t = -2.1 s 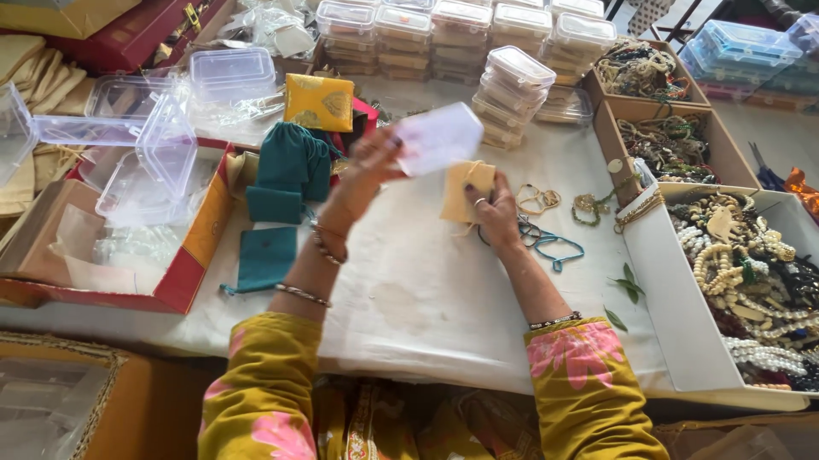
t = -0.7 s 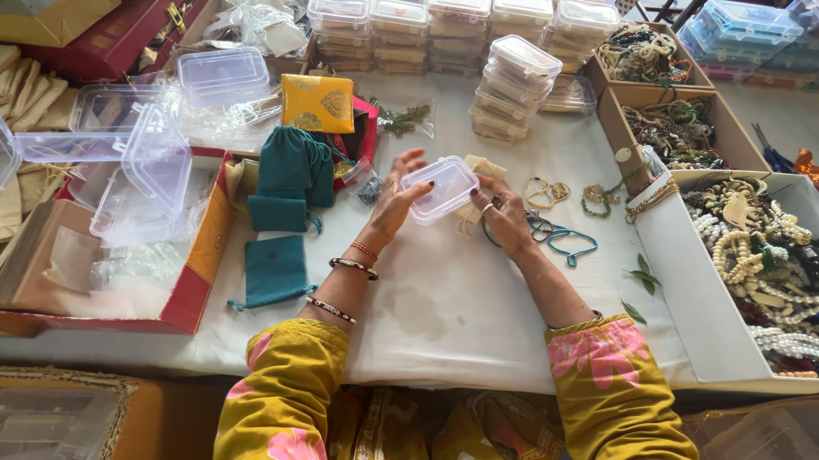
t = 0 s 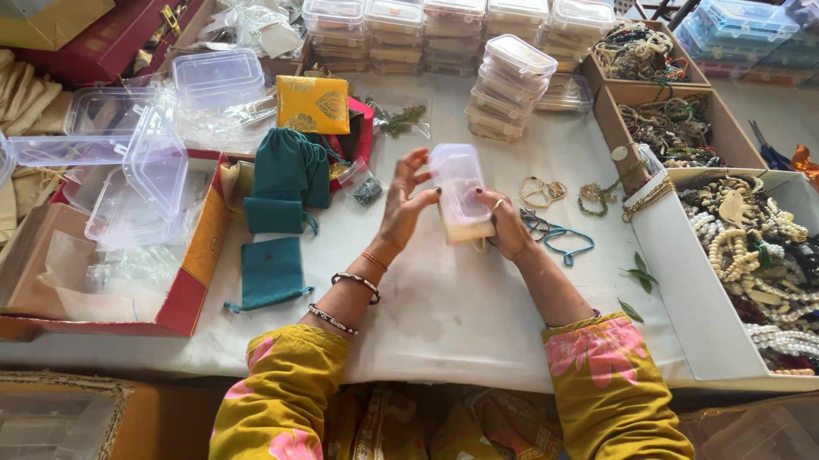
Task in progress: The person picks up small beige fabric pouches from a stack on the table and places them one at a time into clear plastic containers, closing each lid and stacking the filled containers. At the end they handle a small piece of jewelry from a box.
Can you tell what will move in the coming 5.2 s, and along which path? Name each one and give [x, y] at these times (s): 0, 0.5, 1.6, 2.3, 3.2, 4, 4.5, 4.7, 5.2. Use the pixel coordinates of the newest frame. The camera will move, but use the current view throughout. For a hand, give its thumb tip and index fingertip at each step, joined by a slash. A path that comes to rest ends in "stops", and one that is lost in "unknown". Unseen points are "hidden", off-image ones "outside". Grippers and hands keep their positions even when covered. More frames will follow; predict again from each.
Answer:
beige fabric pouch: [467, 217] [464, 240] [488, 195] [453, 207] [446, 202] [445, 206] [438, 202] stops
clear plastic container: [459, 187] [455, 210] [458, 189] [456, 202] [450, 190] [452, 194] [445, 189] [440, 187] [438, 187]
left hand: [434, 189]/[429, 148] [439, 201]/[444, 167] [435, 212]/[442, 162] [430, 185]/[441, 168] [432, 202]/[436, 154] [430, 185]/[431, 176] [421, 181]/[421, 170] stops
right hand: [479, 191]/[464, 192] [490, 187]/[454, 208] [510, 169]/[488, 188] [465, 206]/[462, 190] [470, 189]/[477, 174] [478, 193]/[480, 176] [466, 199]/[467, 192] [444, 221]/[440, 213] [463, 196]/[484, 154]

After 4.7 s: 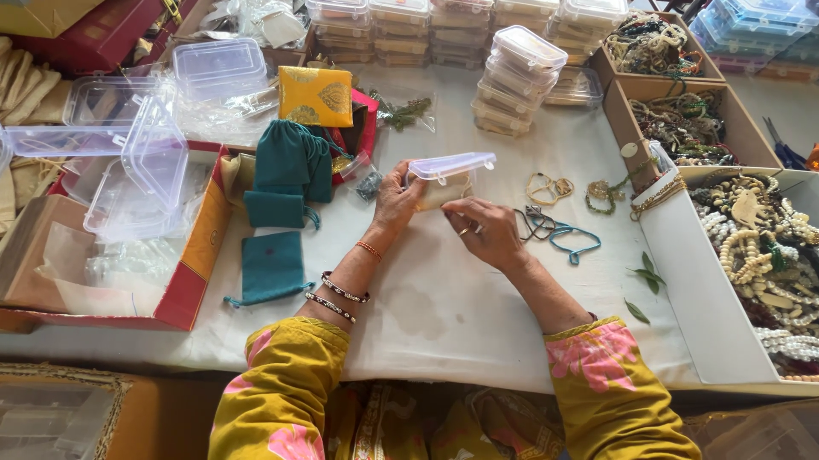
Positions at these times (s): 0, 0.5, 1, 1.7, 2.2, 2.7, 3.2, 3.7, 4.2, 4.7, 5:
beige fabric pouch: [443, 193] [444, 191] [443, 187] [459, 184] [462, 193] [451, 197] [443, 193] [453, 193] [453, 197] stops
clear plastic container: [447, 181] [444, 182] [443, 185] [459, 182] [462, 191] [451, 193] [443, 190] [454, 189] [455, 193] stops
left hand: [426, 174]/[427, 165] [425, 180]/[427, 159] [402, 167]/[426, 159] [427, 173]/[438, 149] [425, 186]/[438, 162] [421, 181]/[435, 170] [413, 163]/[428, 164] [433, 171]/[441, 162] [433, 187]/[442, 174] [446, 196]/[454, 177] [431, 187]/[451, 178]
right hand: [450, 216]/[447, 208] [471, 192]/[492, 148] [457, 209]/[480, 163] [481, 184]/[494, 154] [493, 174]/[488, 166] [481, 183]/[479, 175] [454, 212]/[458, 183] [469, 200]/[469, 174] [466, 206]/[467, 175] [460, 211]/[465, 177] [462, 207]/[471, 170]

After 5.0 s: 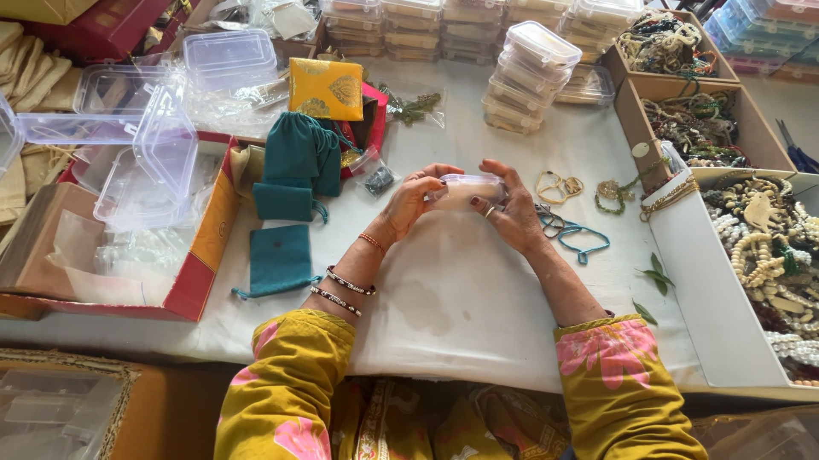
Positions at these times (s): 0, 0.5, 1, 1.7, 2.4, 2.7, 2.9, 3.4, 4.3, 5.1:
beige fabric pouch: [466, 195] [470, 189] [467, 189] [468, 189] [466, 204] [462, 206] [460, 208] [443, 208] hidden [461, 184]
clear plastic container: [467, 192] [472, 186] [470, 186] [470, 186] [469, 196] [463, 201] [463, 201] [447, 200] [457, 191] [462, 180]
left hand: [440, 182]/[460, 174] [454, 180]/[457, 164] [473, 197]/[450, 146] [466, 186]/[448, 147] [442, 181]/[456, 157] [443, 180]/[455, 170] [441, 184]/[451, 171] [424, 158]/[450, 165] [451, 190]/[458, 158] [434, 165]/[441, 152]
right hand: [470, 203]/[481, 166] [473, 202]/[479, 172] [489, 184]/[487, 175] [490, 186]/[487, 179] [509, 176]/[505, 172] [493, 182]/[495, 177] [482, 188]/[485, 182] [460, 208]/[462, 197] [463, 206]/[461, 180] [470, 198]/[481, 168]

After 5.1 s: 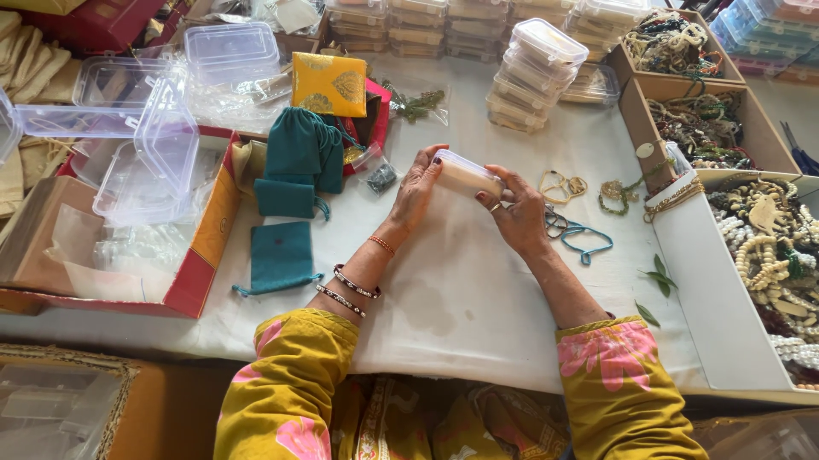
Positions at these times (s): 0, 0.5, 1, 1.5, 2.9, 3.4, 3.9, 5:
beige fabric pouch: [466, 180] [470, 186] [469, 194] [470, 181] outside outside outside hidden
clear plastic container: [467, 176] [473, 181] [472, 189] [474, 177] outside outside outside outside
clear plastic container: [549, 45] [549, 45] [549, 45] [549, 45] [549, 45] [549, 45] [549, 45] outside
left hand: [439, 160]/[446, 147] [454, 170]/[456, 153] [452, 168]/[459, 161] [450, 163]/[448, 143] outside outside outside [471, 11]/outside
right hand: [475, 194]/[487, 164] [492, 184]/[501, 160] [490, 183]/[495, 163] [490, 184]/[496, 164] [447, 236]/[448, 217] [442, 242]/[445, 225] [433, 248]/[436, 233] [440, 247]/[445, 235]

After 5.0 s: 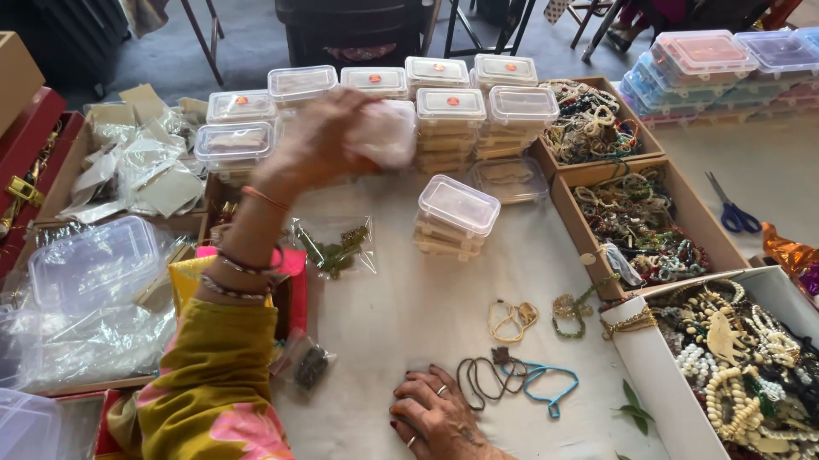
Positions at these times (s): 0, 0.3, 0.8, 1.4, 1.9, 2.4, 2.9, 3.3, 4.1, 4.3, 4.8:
clear plastic container: [380, 133] [298, 111] [309, 118] stops
clear plastic container: [458, 207] [458, 207] [458, 207] [443, 179] [233, 82] [233, 97] stops
clear container with red sticker: [452, 227] [452, 227] [452, 227] [452, 227] [452, 227] [452, 227] [457, 206] [238, 125] [228, 136] stops
clear container with red sticker: [449, 239] [449, 239] [449, 239] [449, 239] [449, 239] [449, 239] [449, 239] [449, 239] [460, 230] [465, 229] [486, 280]
left hand: [377, 174]/[382, 99] [311, 150]/[294, 85] [373, 151]/[362, 77] [427, 207]/[445, 153] [239, 117]/[213, 57] [313, 107]/[303, 60] [430, 231]/[455, 174] [241, 162]/[227, 92] [435, 255]/[459, 203] [442, 260]/[462, 208] [476, 301]/[473, 250]
right hand: [397, 428]/[400, 414] [396, 427]/[398, 413] [397, 425]/[399, 411] [402, 425]/[404, 413] [407, 418]/[402, 396] [407, 417]/[403, 393] [409, 417]/[405, 393] [405, 415]/[402, 393] [406, 416]/[403, 397] [407, 421]/[403, 397] [514, 302]/[527, 278]

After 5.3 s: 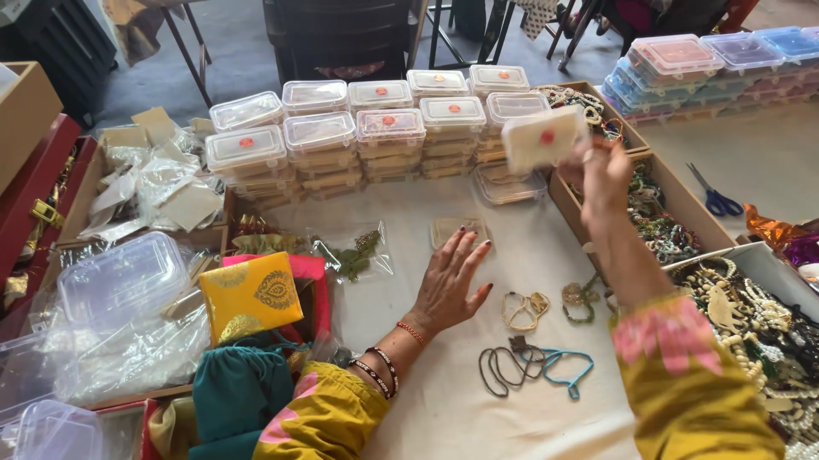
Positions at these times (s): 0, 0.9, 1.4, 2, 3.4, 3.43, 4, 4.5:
clear container with red sticker: [545, 138] [524, 94] stops
clear plastic container: [458, 233] [459, 237] [475, 147] [462, 102] stops
left hand: [490, 286]/[483, 240] [453, 265]/[429, 224] [461, 261]/[432, 219] [463, 265]/[441, 223] [456, 266]/[441, 225] [455, 266]/[441, 226] [453, 267]/[451, 236] [457, 268]/[456, 237]
right hand: [584, 145]/[589, 141] [476, 242]/[494, 252] [512, 141]/[513, 139] [524, 90]/[527, 90] [463, 416]/[456, 391] [463, 415]/[456, 390] [624, 199]/[631, 187] [614, 209]/[626, 191]

